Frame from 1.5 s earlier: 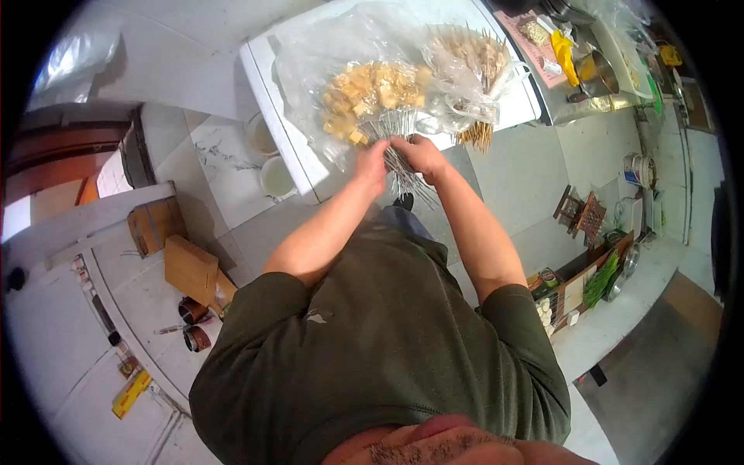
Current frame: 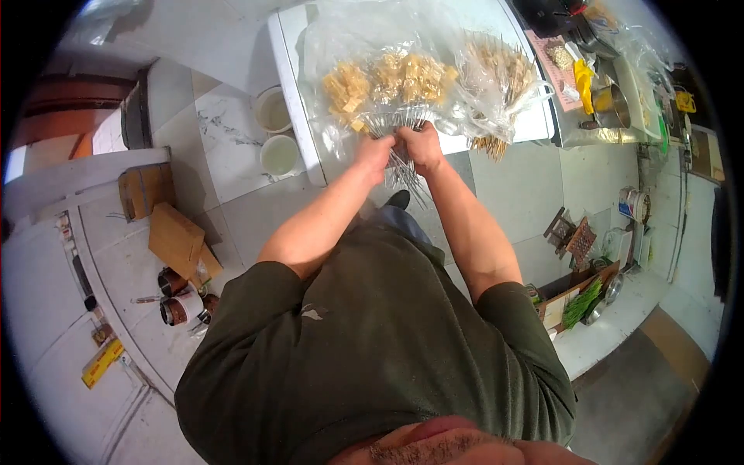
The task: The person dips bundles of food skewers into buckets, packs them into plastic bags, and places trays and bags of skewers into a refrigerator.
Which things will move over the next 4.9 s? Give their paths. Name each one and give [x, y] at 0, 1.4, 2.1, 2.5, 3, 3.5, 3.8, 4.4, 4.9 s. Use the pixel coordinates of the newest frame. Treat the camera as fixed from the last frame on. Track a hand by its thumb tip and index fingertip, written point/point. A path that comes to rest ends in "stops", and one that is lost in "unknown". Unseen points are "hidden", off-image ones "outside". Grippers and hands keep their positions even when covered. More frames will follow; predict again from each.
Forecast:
bunch of yellow tofu cubes on metal skewers: [413, 88] [408, 87] [421, 83] [422, 126] [454, 165] [521, 222] [562, 225] [221, 132] [270, 114]
bunch of yellow tofu cubes on metal skewers: [352, 100] [345, 97] [344, 75] [332, 48] [372, 53] [382, 53] stops
left hand: [392, 138]/[394, 131] [381, 133]/[380, 136] [367, 109]/[366, 122] [349, 91]/[346, 100] [396, 80]/[395, 90] [420, 92]/[402, 90] [388, 144]/[389, 136] [88, 265]/[92, 259] [135, 183]/[132, 174]
right hand: [398, 130]/[406, 125] [390, 123]/[400, 121] [408, 126]/[421, 125] [448, 173]/[456, 156] [489, 212]/[493, 194] [530, 268]/[534, 253] [541, 278]/[549, 261] [229, 172]/[235, 168] [269, 132]/[279, 132]

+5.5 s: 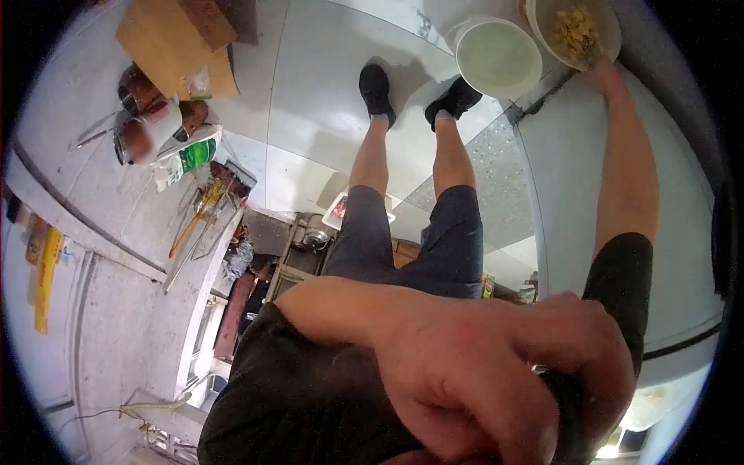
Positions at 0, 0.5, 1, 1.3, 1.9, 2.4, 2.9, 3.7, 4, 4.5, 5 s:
bunch of yellow tofu cubes on metal skewers: [641, 381] [641, 381] [641, 381] [641, 381] [641, 381] [639, 373] [644, 360] [618, 431] [606, 448] [611, 445] [604, 455]
large clear plastic bag: [639, 379] [639, 379] [639, 379] [639, 379] [638, 397] [625, 426] [625, 432] [634, 406] [626, 416] [628, 413] [624, 431]
left hand: [481, 446]/[529, 458] [366, 300]/[381, 303] [396, 414]/[399, 392] [542, 450]/[566, 456] outside outside outside outside outside outside outside
right hand: [585, 59]/[592, 53] [556, 140]/[562, 130] [522, 415]/[527, 407] [579, 410]/[588, 405] [609, 431]/[617, 429] [608, 391]/[613, 384] [614, 379]/[617, 370] [593, 449]/[597, 444] outside/[600, 461] outside outside

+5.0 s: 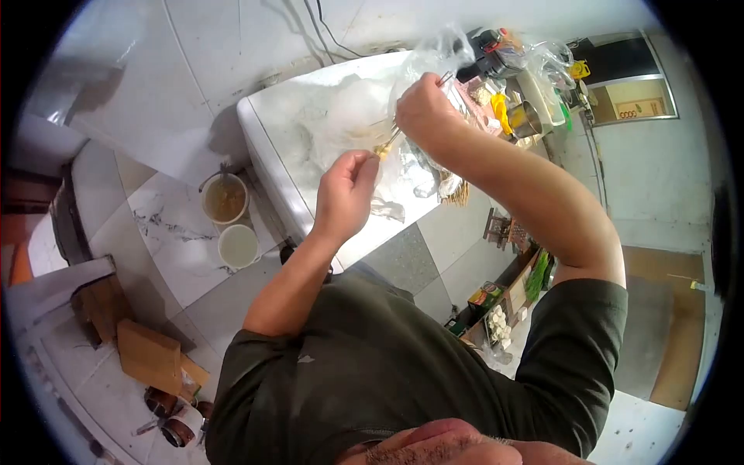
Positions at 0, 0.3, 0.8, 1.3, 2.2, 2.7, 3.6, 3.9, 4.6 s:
bunch of yellow tofu cubes on metal skewers: [384, 143] [387, 142] [400, 131] [406, 120] [409, 117] [408, 120] [399, 128] [397, 128] [382, 127]
left hand: [372, 161]/[373, 163] [373, 150]/[371, 147] [427, 166]/[423, 150] [417, 124]/[412, 119] [419, 127]/[411, 119] [417, 132]/[408, 122] [401, 147]/[401, 131] [398, 144]/[398, 130] [389, 141]/[393, 127]
right hand: [427, 122]/[425, 112] [429, 127]/[430, 125] [427, 116]/[427, 116] [443, 121]/[444, 88] [431, 74]/[448, 80] [438, 82]/[455, 86] [459, 89]/[456, 86] [469, 78]/[468, 75] [395, 135]/[396, 112]

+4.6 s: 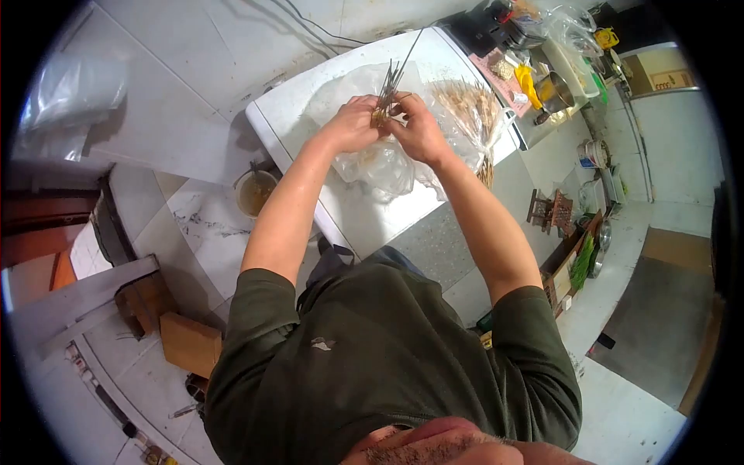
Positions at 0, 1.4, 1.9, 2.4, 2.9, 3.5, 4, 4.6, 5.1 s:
bunch of yellow tofu cubes on metal skewers: [381, 114] [380, 113] [380, 118] [384, 118] [390, 116] [383, 120] [394, 122] [392, 116] [389, 116]
left hand: [386, 128]/[390, 113] [378, 122]/[373, 104] [367, 115]/[363, 101] [375, 110]/[373, 99] [385, 119]/[385, 106] [371, 101]/[370, 97] [385, 114]/[382, 110] [404, 129]/[402, 110] [397, 118]/[394, 114]
right hand: [386, 122]/[386, 98] [385, 119]/[382, 104] [386, 110]/[385, 104] [388, 108]/[388, 106] [391, 116]/[393, 108] [394, 117]/[392, 114] [403, 107]/[404, 109] [396, 109]/[394, 106] [399, 105]/[422, 61]

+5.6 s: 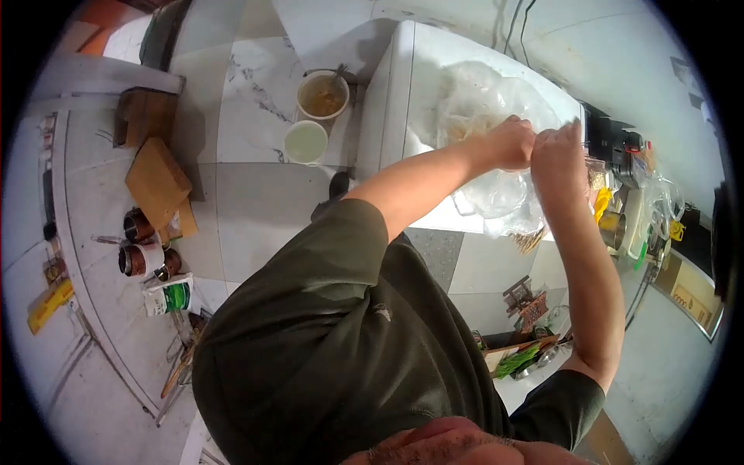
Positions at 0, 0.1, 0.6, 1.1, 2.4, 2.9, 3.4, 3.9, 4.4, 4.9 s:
bunch of yellow tofu cubes on metal skewers: [488, 131] [485, 131] [513, 157] [514, 163] [566, 299] [324, 212] [200, 164] [253, 121] [275, 128] [300, 118]
large clear plastic bag: [491, 139] [491, 139] [491, 139] [498, 157] [498, 145] stops
left hand: [533, 156]/[531, 153] [529, 154]/[531, 152] [520, 176]/[533, 138] [484, 124]/[465, 102] [481, 189]/[484, 182] [366, 253]/[367, 258] [233, 172]/[236, 178] [274, 133]/[283, 140] [291, 142]/[293, 149] [312, 136]/[313, 143]
right hand: [548, 154]/[549, 142] [546, 156]/[549, 156] [553, 172]/[555, 175] [568, 225]/[568, 222] [520, 338]/[510, 338] [359, 283]/[365, 280] [249, 198]/[255, 181] [291, 147]/[296, 147] [335, 85]/[329, 79] [345, 93]/[349, 91]

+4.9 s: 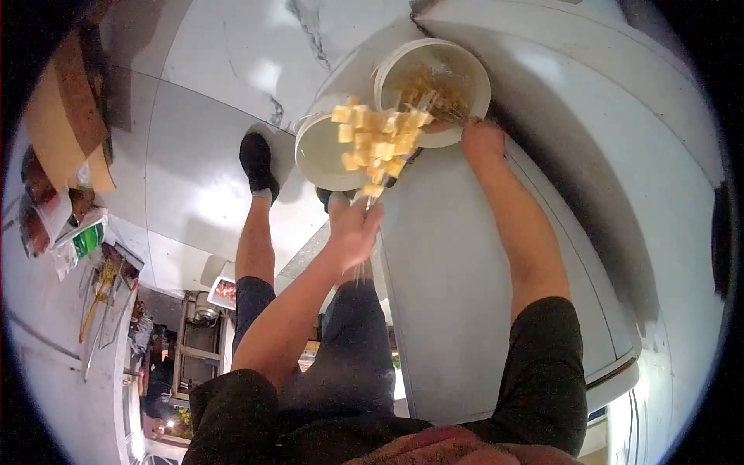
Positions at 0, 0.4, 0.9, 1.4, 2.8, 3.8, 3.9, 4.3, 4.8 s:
bunch of yellow tofu cubes on metal skewers: [435, 100] [468, 120] [457, 114] [454, 105] [511, 256] hidden hidden hidden hidden
bunch of yellow tofu cubes on metal skewers: [377, 146] [437, 124] [424, 99] [412, 92] [491, 252] hidden hidden hidden hidden
left hand: [378, 209]/[370, 216] [436, 166]/[441, 188] [419, 126]/[440, 138] [423, 113]/[435, 118] [344, 290]/[340, 267] [451, 462]/[456, 459] [464, 456]/[467, 454] [500, 425]/[505, 421] [507, 419]/[508, 416]
right hand: [472, 130]/[476, 126] [476, 142]/[479, 139] [479, 146]/[483, 145] [480, 136]/[483, 139] [419, 351]/[439, 326] [402, 410]/[402, 403] [412, 411]/[411, 404] [472, 420]/[474, 414] [501, 413]/[500, 409]

